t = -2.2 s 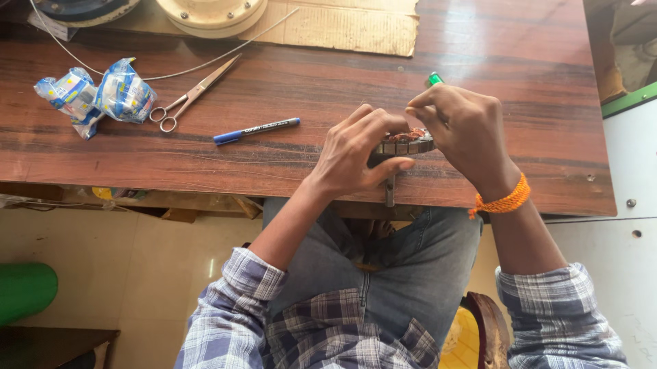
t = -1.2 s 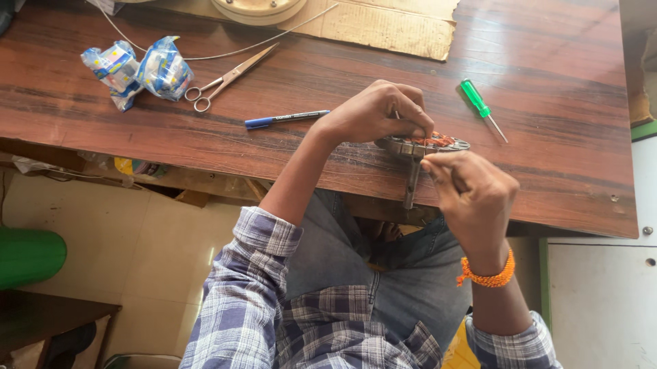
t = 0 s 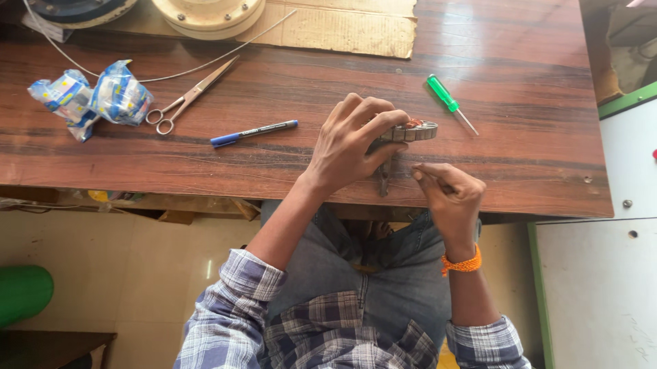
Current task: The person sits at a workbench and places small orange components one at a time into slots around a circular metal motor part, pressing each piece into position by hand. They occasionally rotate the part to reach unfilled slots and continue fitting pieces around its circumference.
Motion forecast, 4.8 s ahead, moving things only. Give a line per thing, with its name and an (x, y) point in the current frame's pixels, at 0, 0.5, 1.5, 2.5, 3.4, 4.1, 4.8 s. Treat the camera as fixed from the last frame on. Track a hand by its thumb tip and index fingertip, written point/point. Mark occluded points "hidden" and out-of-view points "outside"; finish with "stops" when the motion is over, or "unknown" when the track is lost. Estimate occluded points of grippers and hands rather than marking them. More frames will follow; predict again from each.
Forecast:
left hand: (405, 151)/(408, 118) (406, 145)/(412, 119) (408, 114)/(390, 70) (400, 124)/(407, 107) (393, 148)/(398, 119) (393, 115)/(403, 106) (397, 153)/(405, 115)
right hand: (420, 173)/(420, 165) (455, 137)/(459, 139) (404, 80)/(411, 76) (381, 167)/(379, 167) (421, 114)/(434, 119) (403, 114)/(407, 112) (401, 177)/(400, 172)

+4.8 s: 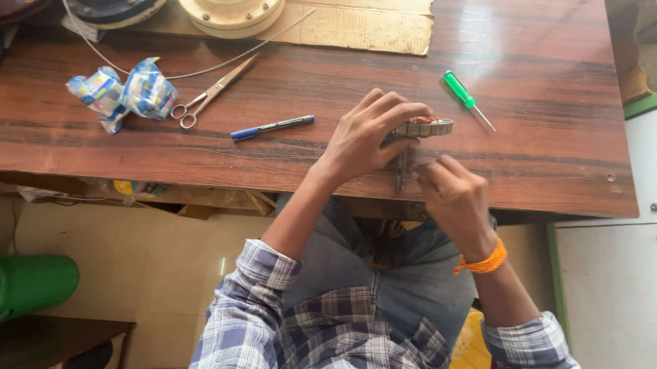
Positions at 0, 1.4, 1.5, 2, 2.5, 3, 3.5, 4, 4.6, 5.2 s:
round metal motor stator with copper windings: (412, 127) (401, 128) (399, 129) (406, 125) (404, 127) (410, 129) (414, 131) (414, 131) (406, 132) (417, 129)
left hand: (415, 148)/(424, 110) (409, 115)/(418, 104) (402, 117)/(414, 108) (404, 115)/(416, 108) (404, 122)/(416, 113) (417, 147)/(424, 115) (417, 147)/(421, 121) (423, 120)/(416, 93) (414, 119)/(423, 112) (427, 148)/(429, 118)
right hand: (418, 173)/(418, 168) (418, 108)/(422, 106) (414, 123)/(416, 119) (412, 149)/(414, 148) (404, 161)/(403, 157) (428, 176)/(424, 171) (464, 130)/(471, 134) (423, 88)/(433, 86) (428, 129)/(429, 124) (442, 176)/(434, 171)

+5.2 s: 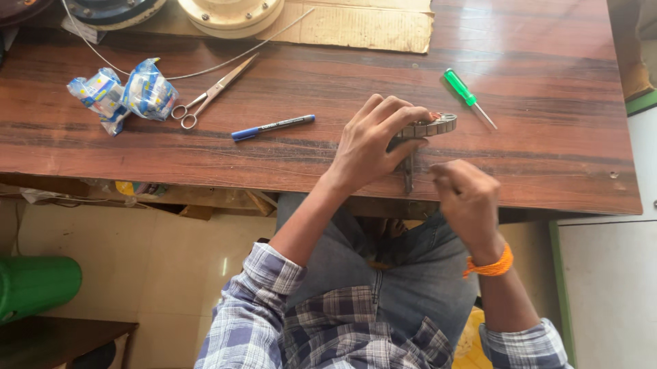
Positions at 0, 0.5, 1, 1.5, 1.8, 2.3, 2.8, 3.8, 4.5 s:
left hand: (425, 146)/(427, 116) (422, 142)/(425, 114) (421, 141)/(425, 114) (432, 100)/(430, 84) (413, 113)/(421, 102) (419, 128)/(422, 101) (424, 138)/(420, 113) (427, 112)/(432, 103) (415, 110)/(418, 102)
right hand: (441, 175)/(433, 169) (454, 126)/(465, 128) (460, 126)/(469, 127) (421, 86)/(432, 85) (424, 109)/(426, 105) (407, 167)/(410, 165) (476, 140)/(478, 135) (425, 93)/(430, 90) (414, 165)/(413, 161)

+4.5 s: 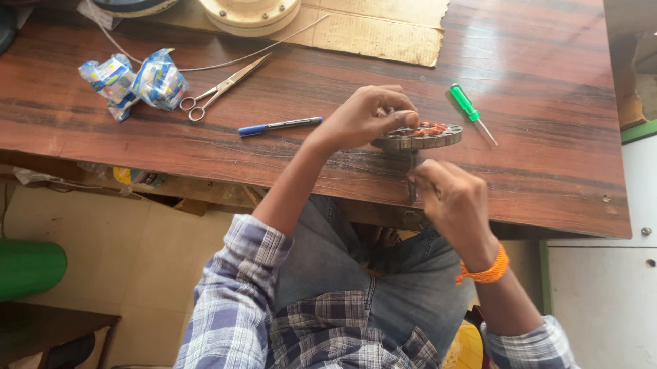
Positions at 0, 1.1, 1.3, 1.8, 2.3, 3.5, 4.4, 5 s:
left hand: (420, 122)/(424, 115) (416, 159)/(428, 127) (418, 157)/(428, 127) (431, 117)/(433, 105) (407, 128)/(421, 122) (397, 135)/(410, 130) (399, 156)/(419, 132) (319, 119)/(347, 118)
right hand: (415, 176)/(415, 172) (456, 139)/(460, 137) (455, 128)/(460, 125) (423, 94)/(432, 92) (423, 147)/(429, 142) (416, 184)/(411, 174) (401, 181)/(398, 170) (407, 184)/(397, 169)

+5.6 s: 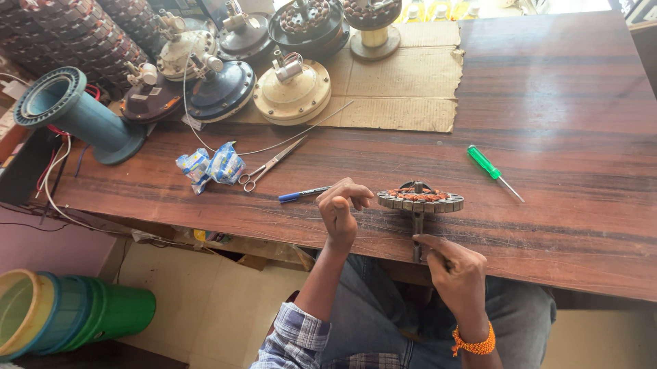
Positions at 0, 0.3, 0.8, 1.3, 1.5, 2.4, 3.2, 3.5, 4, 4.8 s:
round metal motor stator with copper windings: (420, 200) (420, 200) (420, 200) (420, 200) (420, 200) (428, 205) (432, 206) (428, 205) (420, 205) (421, 205)
left hand: (338, 201)/(370, 197) (340, 197)/(372, 194) (351, 194)/(380, 190) (350, 191)/(377, 190) (358, 191)/(381, 190) (432, 220)/(434, 196) (433, 219)/(434, 198) (426, 187)/(407, 139) (421, 194)/(433, 188) (425, 199)/(437, 191)
right hand: (433, 251)/(421, 233) (429, 250)/(421, 233) (427, 246)/(417, 231) (428, 246)/(418, 233) (426, 247)/(417, 232) (466, 258)/(468, 249) (454, 158)/(462, 159) (432, 153)/(441, 146) (432, 204)/(435, 197) (431, 209)/(434, 208)

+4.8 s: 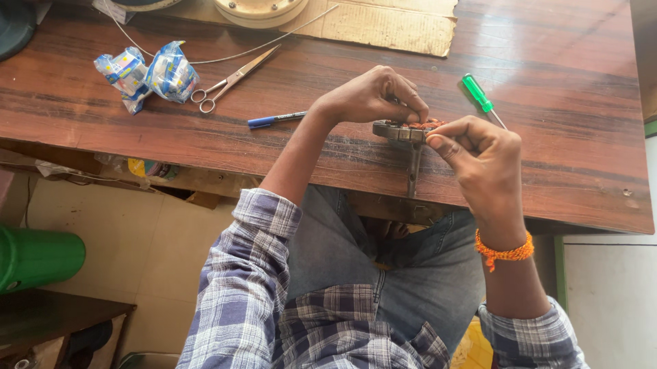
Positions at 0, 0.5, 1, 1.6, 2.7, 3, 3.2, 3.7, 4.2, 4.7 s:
left hand: (422, 124)/(434, 116) (419, 126)/(436, 115) (418, 123)/(432, 115) (429, 150)/(439, 122) (440, 133)/(435, 92) (443, 115)/(450, 110) (421, 121)/(433, 117) (421, 123)/(435, 121) (434, 116)/(432, 125) (437, 162)/(448, 120)
right hand: (431, 135)/(434, 133) (424, 144)/(426, 143) (423, 158)/(424, 154) (472, 159)/(474, 153) (447, 102)/(457, 100) (445, 99)/(457, 98) (454, 117)/(457, 114) (426, 142)/(430, 136) (430, 159)/(433, 155) (429, 185)/(421, 181)

